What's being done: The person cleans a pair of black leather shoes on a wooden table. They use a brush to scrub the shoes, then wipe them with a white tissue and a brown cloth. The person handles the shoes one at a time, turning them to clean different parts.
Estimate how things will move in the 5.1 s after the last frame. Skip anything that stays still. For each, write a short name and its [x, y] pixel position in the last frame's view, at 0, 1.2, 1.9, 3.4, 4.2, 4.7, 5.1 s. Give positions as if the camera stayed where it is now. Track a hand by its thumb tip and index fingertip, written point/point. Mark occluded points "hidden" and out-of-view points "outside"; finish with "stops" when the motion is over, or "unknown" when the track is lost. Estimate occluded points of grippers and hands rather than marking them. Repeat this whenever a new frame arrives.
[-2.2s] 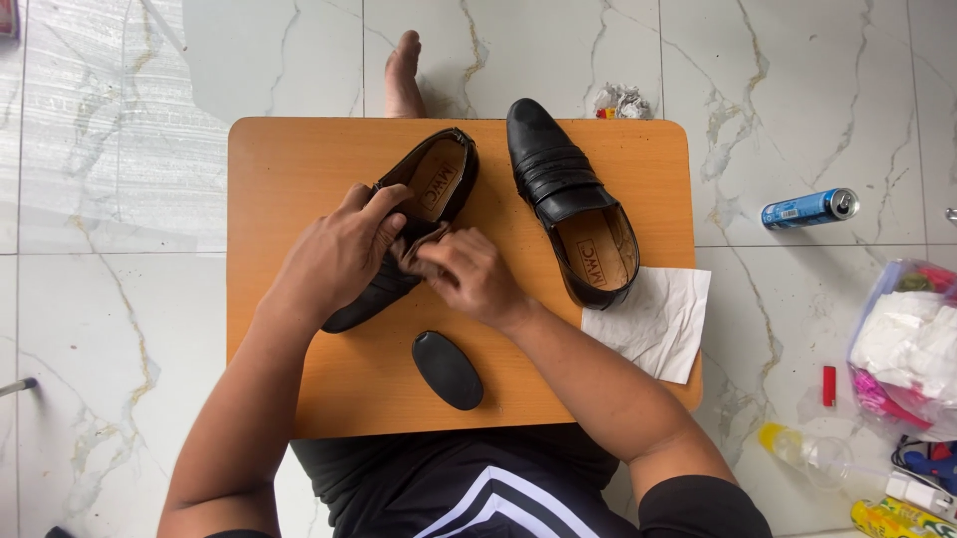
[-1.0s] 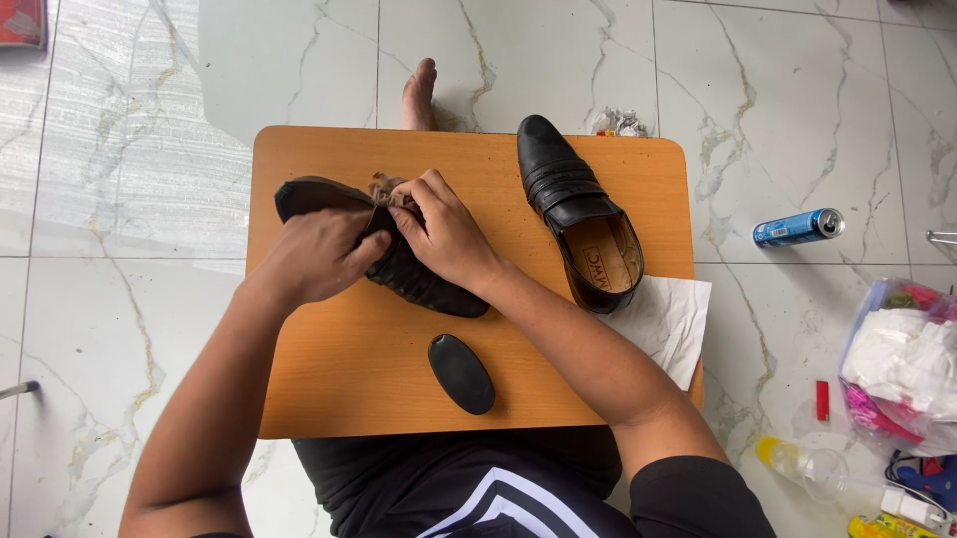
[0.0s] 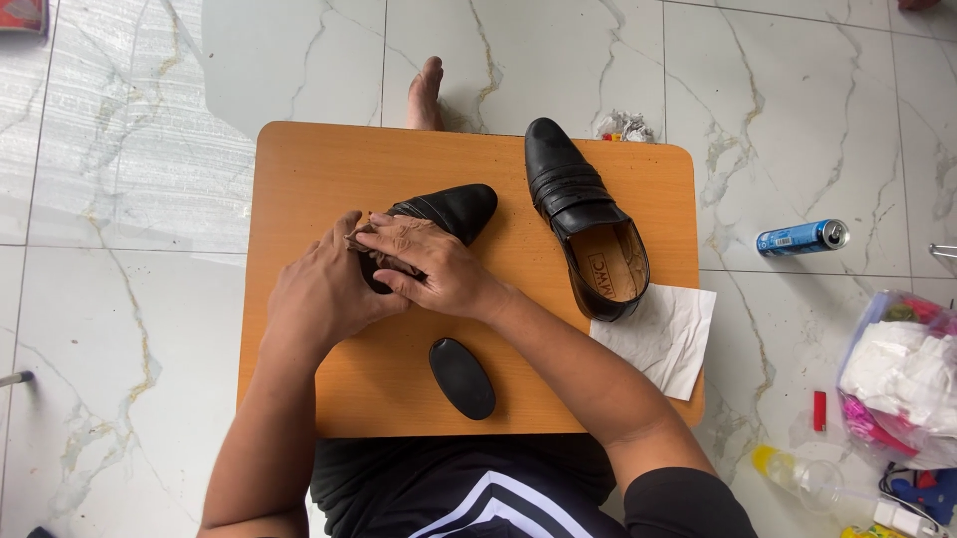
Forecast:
black leather loafer: [407, 242] [396, 245] [384, 230] [413, 240] [407, 221] [390, 236] [389, 227]
brown cloth: [366, 236] [466, 203] [413, 210] [670, 176] [665, 193] stops
white tissue: [658, 338] [658, 338] [658, 338] [658, 338] [660, 369] [639, 396] [600, 275]
left hand: [411, 295]/[355, 222] [410, 298]/[350, 239] [402, 283]/[366, 257] [366, 250]/[373, 204] [364, 224]/[370, 189] [359, 231]/[365, 198] [371, 225]/[368, 196]
right hand: [375, 268]/[358, 234] [455, 237]/[464, 194] [402, 258]/[411, 206] [664, 201]/[665, 170] [596, 405]/[635, 340] [660, 435]/[628, 397] [656, 268]/[638, 247]

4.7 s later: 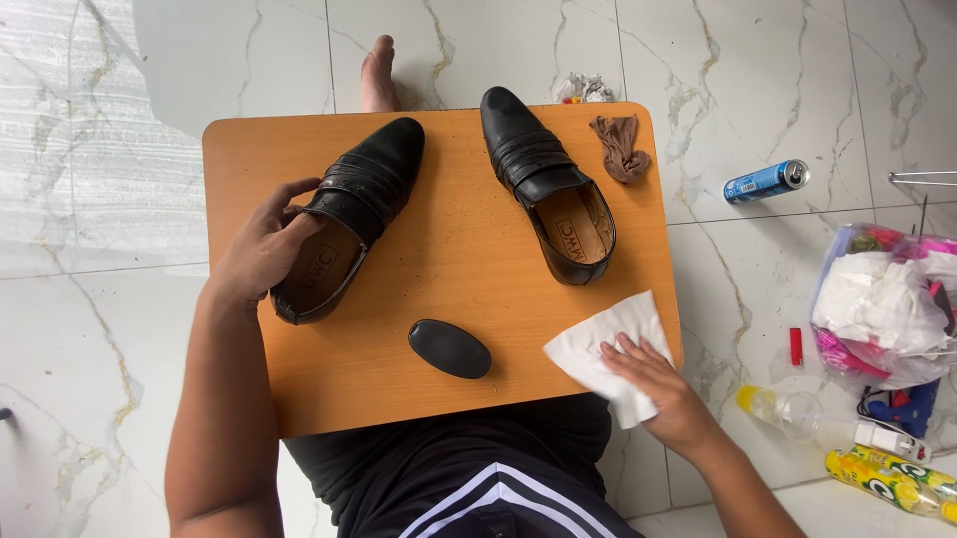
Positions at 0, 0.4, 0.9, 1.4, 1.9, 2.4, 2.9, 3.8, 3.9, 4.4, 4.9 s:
black leather loafer: [348, 218] [346, 209] [351, 224] [363, 233] [360, 213] [366, 213] [353, 215] [345, 232] [344, 233] [353, 218] [364, 224]
white tissue: [613, 354] [562, 237] [346, 201] [347, 181] [347, 213] [341, 186] [355, 153] [414, 110] [412, 111] [404, 124] [363, 169]
left hand: [314, 215]/[318, 182] [326, 208]/[322, 180] [330, 224]/[334, 196] [343, 252]/[340, 210] [345, 254]/[287, 165] [370, 250]/[266, 149] [348, 238]/[260, 141] [326, 245]/[315, 187] [321, 241]/[317, 188] [324, 225]/[326, 193] [329, 237]/[331, 197]
right hand: [636, 390]/[602, 356] [614, 224]/[597, 207] [363, 272]/[323, 204] [388, 271]/[325, 204] [383, 316]/[317, 254] [372, 285]/[313, 211] [368, 227]/[341, 157] [419, 144]/[420, 96] [418, 143]/[420, 97] [407, 161]/[421, 116] [388, 234]/[353, 176]

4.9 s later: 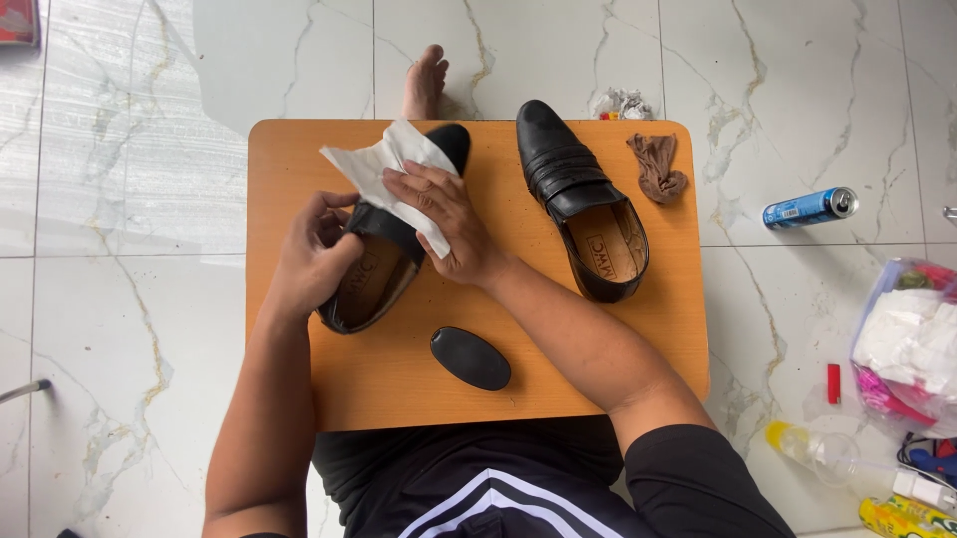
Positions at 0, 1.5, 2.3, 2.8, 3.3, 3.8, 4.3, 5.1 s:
black leather loafer: [390, 229] [396, 247] [387, 215] [379, 201] [390, 207] [399, 216] [407, 241] [340, 178]
white tissue: [392, 176] [381, 213] [410, 198] [401, 158] [419, 152] [483, 140] [486, 133] [365, 232]
left hand: [356, 241]/[359, 201] [374, 255]/[367, 227] [357, 219]/[355, 200] [351, 234]/[337, 167] [358, 248]/[348, 171] [364, 264]/[366, 162] [361, 268]/[392, 186] [297, 221]/[310, 201]
right hand: [414, 240]/[382, 183] [392, 241]/[370, 232] [427, 248]/[400, 198] [413, 244]/[395, 156] [419, 236]/[414, 145] [477, 170]/[470, 147] [487, 178]/[490, 146] [375, 305]/[348, 242]

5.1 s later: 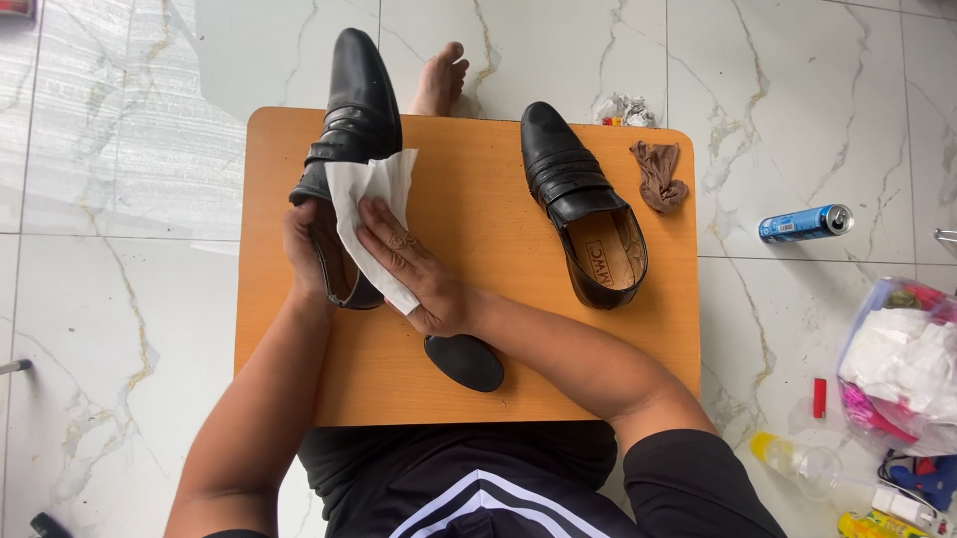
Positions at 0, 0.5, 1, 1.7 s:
black leather loafer: [347, 167] [317, 163] [380, 164] [300, 149]
white tissue: [374, 221] [355, 227] [410, 213] [370, 211]
left hand: [302, 208]/[316, 189] [288, 202]/[310, 186] [366, 210]/[385, 216] [263, 188]/[288, 176]
right hand: [379, 294]/[356, 229] [376, 300]/[352, 238] [414, 254]/[393, 189] [386, 262]/[356, 222]

